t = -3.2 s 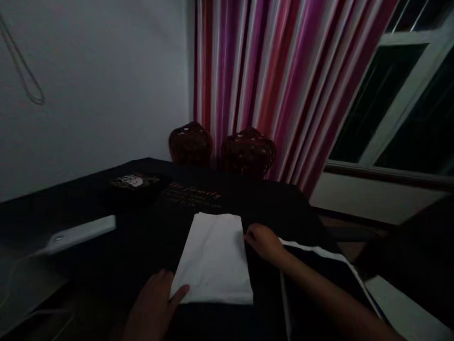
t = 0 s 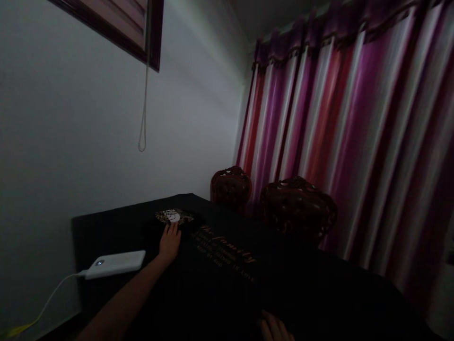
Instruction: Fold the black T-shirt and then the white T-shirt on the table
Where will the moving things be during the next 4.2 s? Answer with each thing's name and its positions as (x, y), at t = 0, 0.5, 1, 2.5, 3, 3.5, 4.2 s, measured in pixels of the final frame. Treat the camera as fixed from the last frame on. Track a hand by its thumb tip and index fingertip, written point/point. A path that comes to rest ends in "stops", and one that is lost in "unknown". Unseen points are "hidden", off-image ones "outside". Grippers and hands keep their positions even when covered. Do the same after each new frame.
black T-shirt with gold and white graphic: (174, 220) (199, 253) outside outside (242, 324) (241, 291) outside
left hand: (179, 239)/(184, 234) (201, 270)/(208, 266) outside unknown

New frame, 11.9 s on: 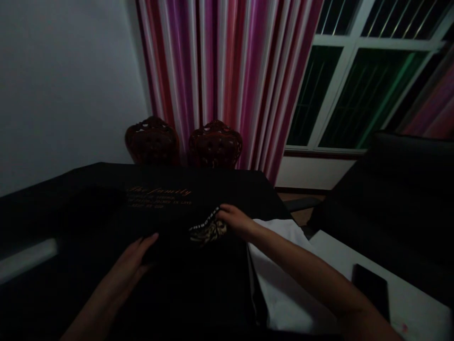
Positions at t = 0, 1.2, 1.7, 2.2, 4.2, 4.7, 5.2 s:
black T-shirt with gold and white graphic: (195, 242) hidden hidden (253, 237) stops
black T-shirt with WELLDONE lettering: (91, 207) (91, 207) (74, 208) (181, 242) (181, 236) (183, 239) (162, 246)
left hand: (162, 227)/(166, 226) (176, 247)/(176, 244) (139, 197)/(134, 190) (145, 276)/(163, 265) (191, 251)/(194, 244) (227, 273)/(225, 268) (159, 276)/(167, 281)

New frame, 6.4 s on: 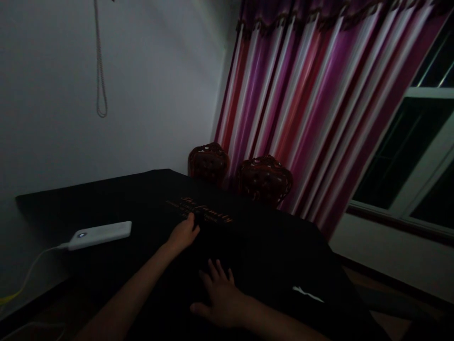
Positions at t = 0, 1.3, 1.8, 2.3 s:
black T-shirt with WELLDONE lettering: (209, 265) (213, 292) (218, 303) (264, 298)
left hand: (201, 230)/(201, 226) outside (192, 280)/(181, 286) (245, 265)/(233, 253)
right hand: (190, 315)/(199, 273) outside (250, 293)/(250, 288) (301, 295)/(300, 287)

